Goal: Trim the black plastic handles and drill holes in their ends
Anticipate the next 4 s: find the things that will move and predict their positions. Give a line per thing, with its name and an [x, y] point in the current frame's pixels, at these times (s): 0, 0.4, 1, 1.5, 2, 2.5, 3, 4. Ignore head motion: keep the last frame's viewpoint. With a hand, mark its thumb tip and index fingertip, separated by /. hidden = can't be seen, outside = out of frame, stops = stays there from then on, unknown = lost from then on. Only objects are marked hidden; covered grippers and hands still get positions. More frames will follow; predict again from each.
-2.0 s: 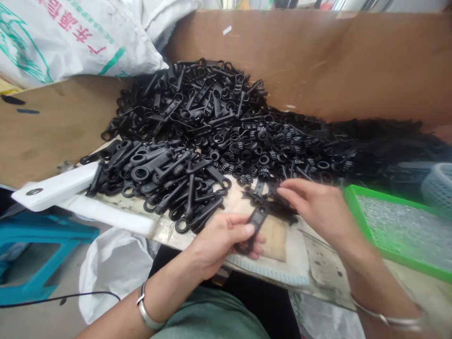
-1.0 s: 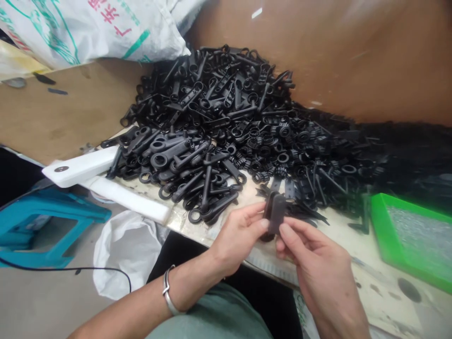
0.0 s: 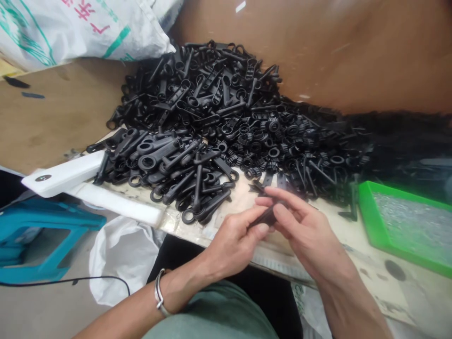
black plastic ring-ended handle: [264, 218] [266, 218] [280, 212] [289, 230] [275, 223] [295, 241] [290, 233] [292, 233]
left hand: [268, 226]/[280, 208] [270, 226]/[282, 224] [283, 216]/[277, 201] [280, 237]/[290, 231] [268, 229]/[277, 230] [298, 250]/[285, 270] [289, 246]/[296, 247] [282, 244]/[296, 231]
right hand: [273, 205]/[267, 191] [272, 206]/[266, 202] [276, 220]/[274, 209] [282, 231]/[280, 224] [271, 223]/[268, 222] [295, 213]/[285, 238] [281, 234]/[282, 220] [285, 242]/[283, 222]

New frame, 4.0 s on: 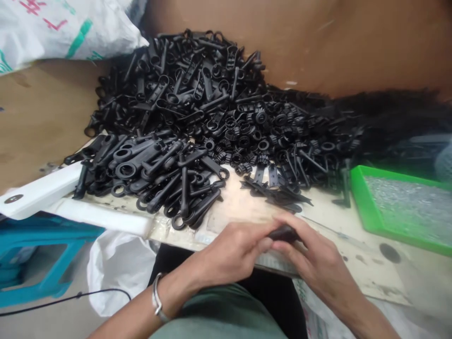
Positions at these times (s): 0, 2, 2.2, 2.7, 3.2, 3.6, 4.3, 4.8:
black plastic ring-ended handle: [281, 234] [182, 157] stops
black plastic ring-ended handle: hidden [280, 205] [266, 207] [263, 211] [267, 207] [275, 209] [267, 218] [151, 126]
black plastic cover plate: hidden hidden [286, 216] [264, 201] hidden hidden hidden hidden
left hand: [274, 244]/[288, 227] [301, 187]/[297, 192] [266, 194]/[274, 203] [277, 204]/[281, 205] [279, 207]/[282, 215] [288, 230]/[294, 219] [267, 233]/[285, 212] [143, 141]/[150, 125]

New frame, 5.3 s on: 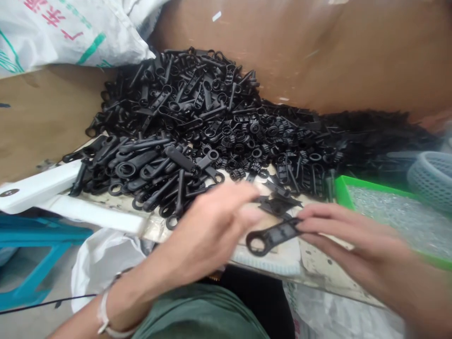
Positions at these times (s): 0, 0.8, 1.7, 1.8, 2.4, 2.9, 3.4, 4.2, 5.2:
black plastic ring-ended handle: [274, 235] [245, 217] [247, 226] [248, 224] [247, 214] [246, 214] [249, 220] [265, 230] [265, 231]
black plastic cover plate: hidden [299, 228] [252, 216] [253, 215] hidden hidden hidden hidden hidden
left hand: [252, 203]/[258, 198] [241, 203]/[257, 215] [253, 226]/[264, 215] [254, 225]/[264, 213] [257, 226]/[263, 216] [251, 230]/[263, 217] [263, 216]/[268, 216] [268, 241]/[283, 230] [255, 237]/[271, 225]
right hand: [312, 231]/[303, 228] [314, 223]/[315, 220] [252, 192]/[253, 198] [252, 192]/[253, 197] [257, 195]/[250, 199] [244, 211]/[245, 205] [261, 206]/[257, 192] [262, 231]/[260, 219] [265, 238]/[264, 217]

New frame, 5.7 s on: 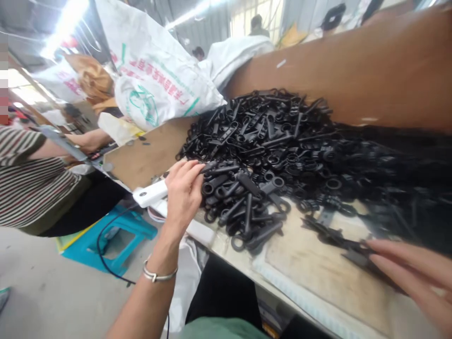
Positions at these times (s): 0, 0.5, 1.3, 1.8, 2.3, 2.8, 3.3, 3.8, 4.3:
black plastic ring-ended handle: [206, 168] [229, 164] [224, 166] stops
black plastic ring-ended handle: hidden hidden hidden hidden hidden [329, 236] [344, 240] [345, 240] [362, 260]
black plastic cover plate: hidden hidden [415, 255] outside outside [410, 267] [347, 233] hidden hidden
left hand: [199, 173]/[204, 167] [226, 168]/[230, 165] [320, 202]/[332, 200] [393, 206]/[386, 214] unknown

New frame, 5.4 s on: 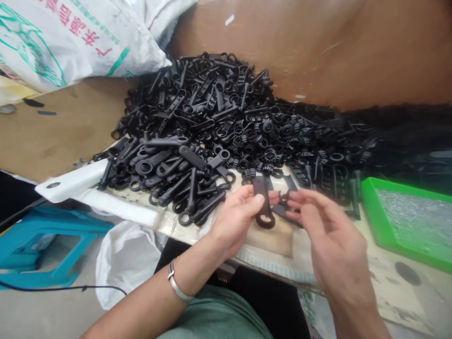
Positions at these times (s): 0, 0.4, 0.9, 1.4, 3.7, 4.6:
black plastic ring-ended handle: [263, 202] [288, 221] [283, 224] [284, 220] [175, 147] [175, 147]
black plastic cover plate: hidden hidden hidden hidden [256, 201] [242, 200]
left hand: [274, 196]/[273, 191] [283, 225]/[281, 202] [281, 232]/[286, 235] [264, 224]/[280, 213] [245, 209]/[254, 198] [246, 207]/[252, 195]
right hand: [291, 203]/[290, 191] [287, 225]/[285, 216] [278, 223]/[281, 219] [302, 231]/[306, 209] [270, 220]/[273, 214] [247, 214]/[253, 208]

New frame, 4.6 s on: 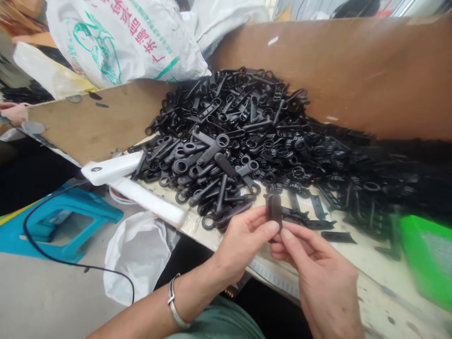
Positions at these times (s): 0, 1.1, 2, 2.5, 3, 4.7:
black plastic ring-ended handle: [273, 220] [275, 225] [276, 233] [234, 159] [180, 138] hidden
left hand: [285, 223]/[289, 211] [279, 236]/[291, 234] [281, 249]/[298, 236] [216, 190]/[235, 159] [180, 139]/[182, 139] [352, 211]/[343, 218]
right hand: [280, 229]/[282, 224] [286, 216]/[283, 207] [283, 219]/[280, 213] unknown

